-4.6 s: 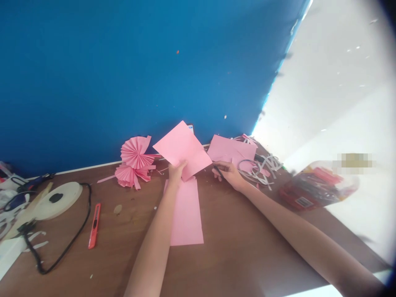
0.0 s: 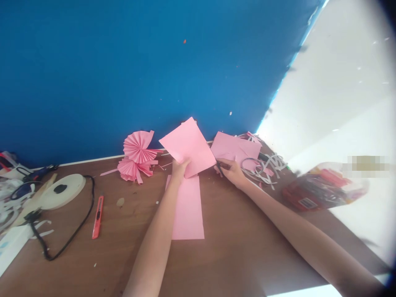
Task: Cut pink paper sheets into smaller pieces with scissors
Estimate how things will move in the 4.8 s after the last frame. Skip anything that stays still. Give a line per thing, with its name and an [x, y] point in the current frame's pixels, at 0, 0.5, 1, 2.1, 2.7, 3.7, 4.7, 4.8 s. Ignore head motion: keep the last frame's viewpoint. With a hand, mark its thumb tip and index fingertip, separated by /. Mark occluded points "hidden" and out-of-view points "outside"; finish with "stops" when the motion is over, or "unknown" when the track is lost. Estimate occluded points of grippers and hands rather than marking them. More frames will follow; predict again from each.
pink paper sheet: [187, 148] [191, 149] [192, 149] [195, 152] [197, 152] [199, 155] stops
left hand: [191, 158]/[184, 152] [193, 160]/[188, 153] [194, 160]/[189, 152] [196, 162]/[191, 153] [198, 163]/[195, 155] [192, 157]/[192, 153] stops

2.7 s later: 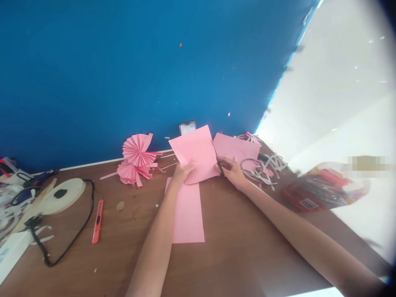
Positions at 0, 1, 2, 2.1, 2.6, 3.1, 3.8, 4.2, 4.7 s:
pink paper sheet: [196, 154] [197, 157] [198, 158] [198, 158] [198, 159] [200, 160] stops
left hand: [197, 166]/[194, 158] [191, 160]/[191, 155] [192, 160]/[192, 155] [193, 160]/[192, 155] [193, 161]/[193, 156] [195, 162]/[194, 156] stops

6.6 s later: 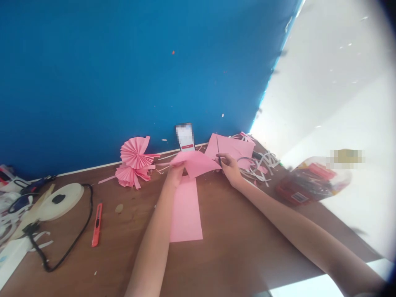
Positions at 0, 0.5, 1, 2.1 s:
pink paper sheet: [195, 163] [195, 175] hidden [172, 182]
left hand: [187, 163]/[186, 157] [190, 167]/[190, 164] unknown
right hand: [217, 159]/[216, 156] [220, 161]/[216, 156] [218, 160]/[217, 156] [220, 159]/[225, 151]

